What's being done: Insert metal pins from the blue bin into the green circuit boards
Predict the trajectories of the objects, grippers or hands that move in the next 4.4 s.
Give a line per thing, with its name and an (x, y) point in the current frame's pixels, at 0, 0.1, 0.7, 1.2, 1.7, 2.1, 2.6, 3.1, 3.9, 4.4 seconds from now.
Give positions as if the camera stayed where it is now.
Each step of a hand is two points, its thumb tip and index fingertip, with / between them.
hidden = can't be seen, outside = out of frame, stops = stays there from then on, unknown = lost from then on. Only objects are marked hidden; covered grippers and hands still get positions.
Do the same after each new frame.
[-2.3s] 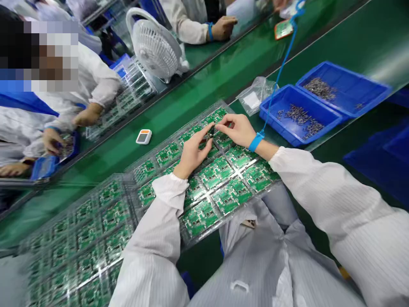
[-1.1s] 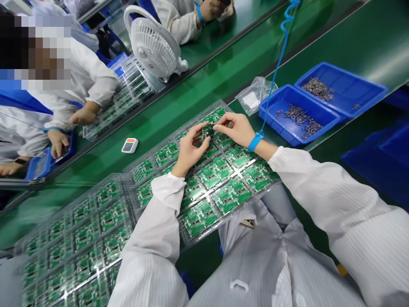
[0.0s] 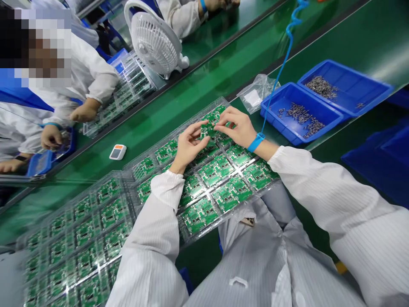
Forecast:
right hand: (213, 128)/(218, 129) (213, 129)/(219, 130) (212, 125)/(216, 128) (212, 124)/(212, 121) (212, 125)/(211, 123) (212, 125)/(211, 125) (236, 110)/(233, 115) (343, 101)/(336, 100) (343, 104)/(340, 101) (341, 101)/(339, 100)

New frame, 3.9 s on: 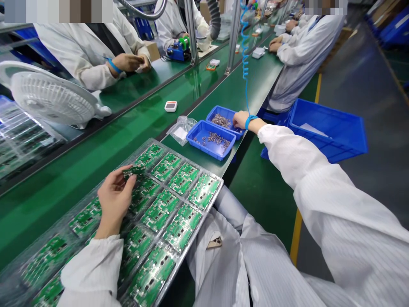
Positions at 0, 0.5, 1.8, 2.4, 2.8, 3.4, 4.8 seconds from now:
left hand: (136, 174)/(131, 166) (137, 174)/(132, 166) (139, 175)/(133, 167) (134, 172)/(127, 162) (140, 172)/(142, 171) (140, 172)/(144, 173) (145, 175)/(133, 162)
right hand: (236, 127)/(235, 125) (234, 126)/(234, 125) (236, 126)/(234, 125) (212, 123)/(212, 122) (150, 168)/(150, 166) (143, 174)/(148, 167) (143, 167)/(153, 167)

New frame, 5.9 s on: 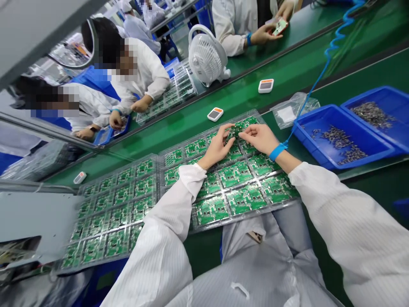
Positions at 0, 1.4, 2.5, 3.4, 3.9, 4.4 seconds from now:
green circuit board: (233, 131) (226, 154) (226, 154) (180, 150) (130, 192) (110, 195)
clear plastic tray of circuit boards: (219, 169) (219, 169) (217, 170) (168, 177) (116, 215) (101, 216)
left hand: (237, 138)/(236, 127) (182, 194)/(182, 183) (165, 186)/(167, 186) (112, 194)/(116, 193) (68, 231)/(75, 228) (71, 247)/(73, 243)
right hand: (238, 135)/(244, 139) (237, 138)/(240, 143) (259, 149)/(258, 149) (209, 149)/(218, 142) (149, 193)/(154, 191) (134, 192)/(140, 189)

